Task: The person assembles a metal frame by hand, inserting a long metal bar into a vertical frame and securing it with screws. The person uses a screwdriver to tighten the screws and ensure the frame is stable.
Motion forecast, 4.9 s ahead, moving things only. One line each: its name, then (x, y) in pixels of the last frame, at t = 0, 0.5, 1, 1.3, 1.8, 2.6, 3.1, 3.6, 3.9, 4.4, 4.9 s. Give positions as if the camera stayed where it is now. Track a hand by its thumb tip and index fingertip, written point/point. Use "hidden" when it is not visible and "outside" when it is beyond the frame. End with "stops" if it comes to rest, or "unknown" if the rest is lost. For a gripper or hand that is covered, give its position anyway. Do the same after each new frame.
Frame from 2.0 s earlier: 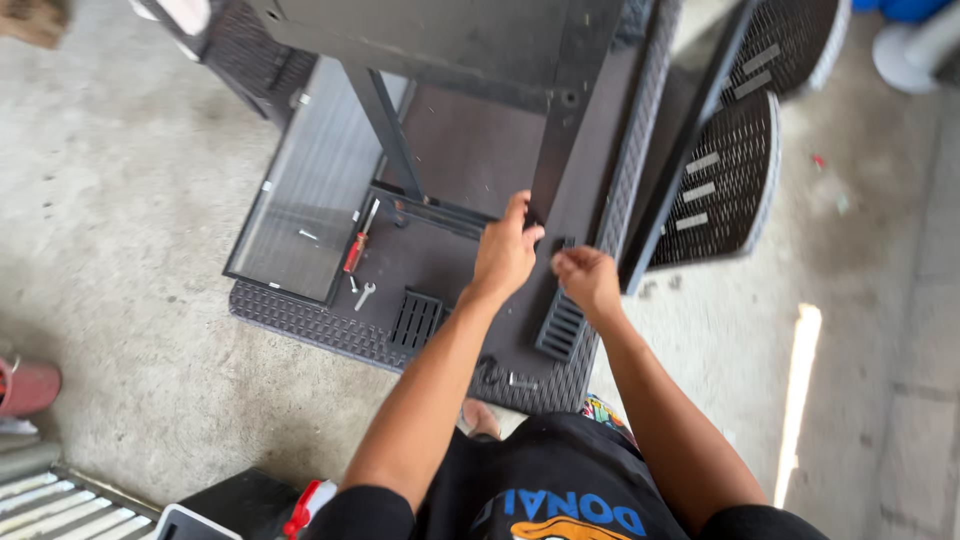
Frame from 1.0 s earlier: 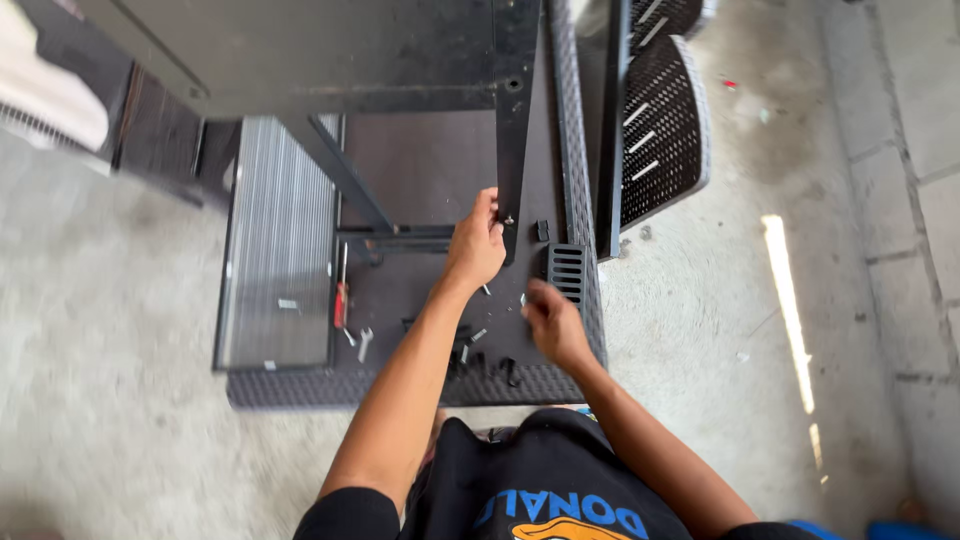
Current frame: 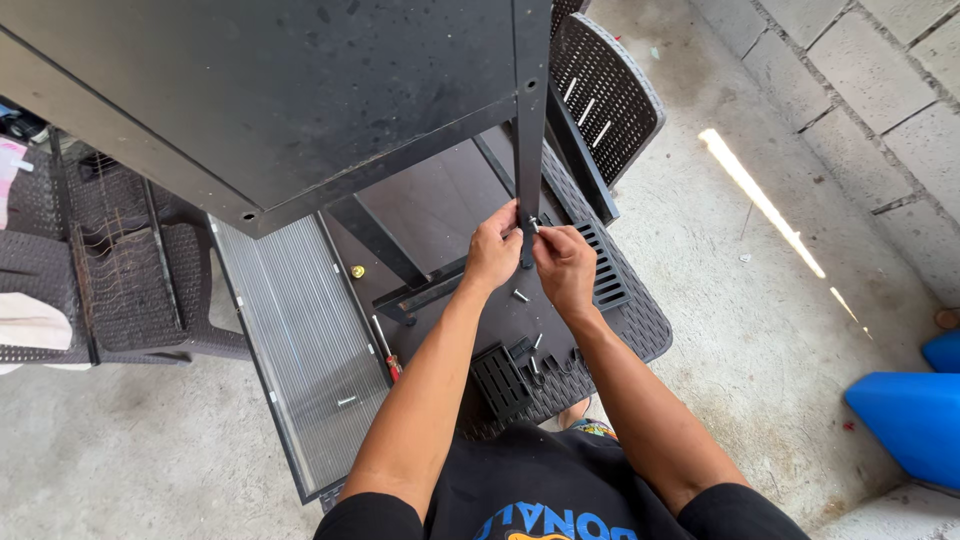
small silver hex key: (535, 226) (532, 221) (544, 230) (532, 234) (515, 245) (525, 233) (529, 239) (530, 238) (521, 250) (527, 234) (536, 232)
left hand: (518, 228)/(523, 199) (508, 229)/(522, 199) (515, 190)/(515, 208) stops
right hand: (536, 238)/(539, 229) (534, 233)/(534, 224) (543, 240)/(541, 238) (532, 241)/(534, 239) (531, 241)/(519, 243) (518, 234)/(526, 231) (543, 232)/(532, 241) (530, 241)/(540, 230) (518, 240)/(509, 261) (539, 226)/(530, 230) (553, 217)/(536, 230)

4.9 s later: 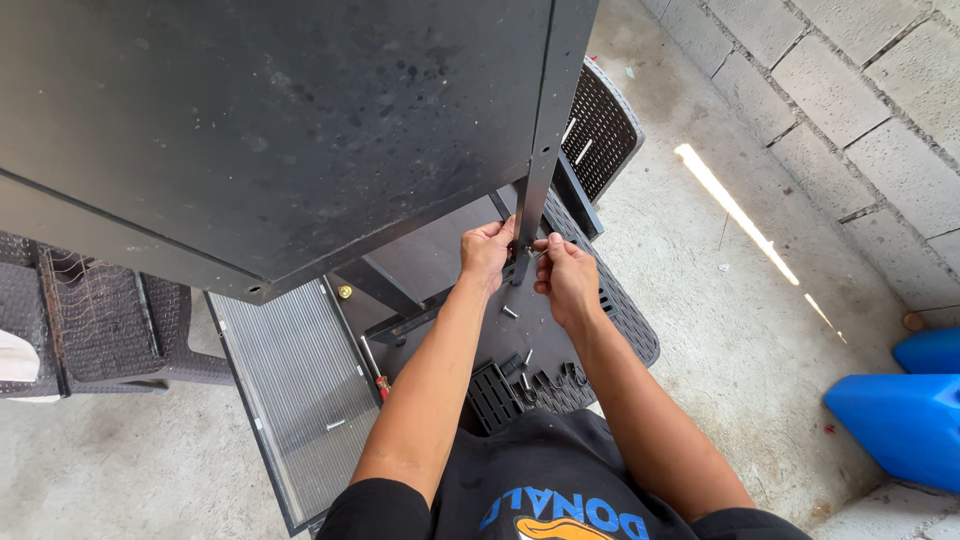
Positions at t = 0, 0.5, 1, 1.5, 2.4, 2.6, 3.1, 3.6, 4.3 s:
small silver hex key: (535, 252) (525, 255) (524, 254) (521, 259) (527, 258) (526, 257) (517, 263) (530, 250) (525, 256)
right hand: (553, 236)/(537, 249) (537, 252)/(540, 247) (519, 257)/(511, 266) (530, 251)/(516, 260) (539, 249)/(539, 251) (529, 258)/(536, 249) (526, 250)/(516, 259) (544, 238)/(532, 250) (527, 259)/(518, 268)

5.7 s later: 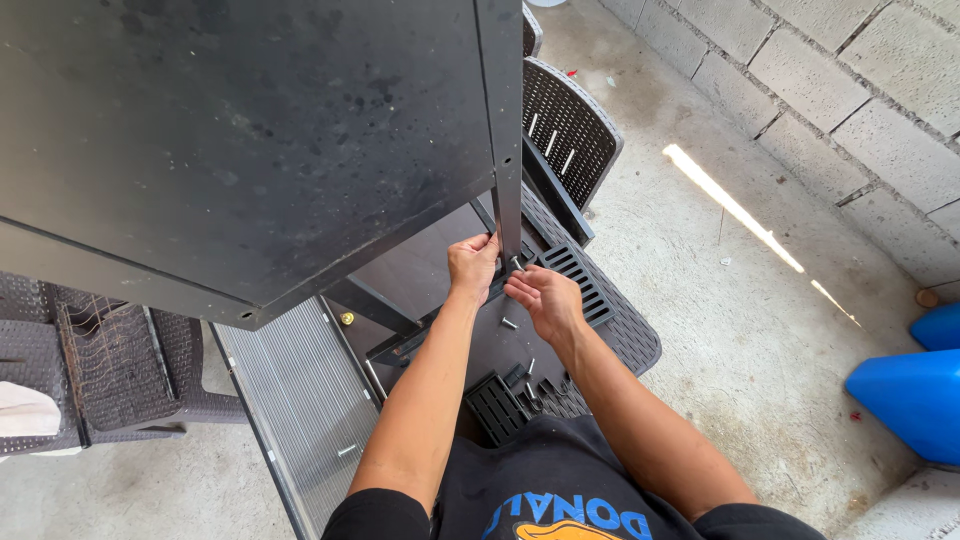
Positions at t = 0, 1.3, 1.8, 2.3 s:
right hand: (529, 269)/(528, 267) (530, 260)/(528, 261) (516, 261)/(507, 275) (523, 271)/(521, 260)

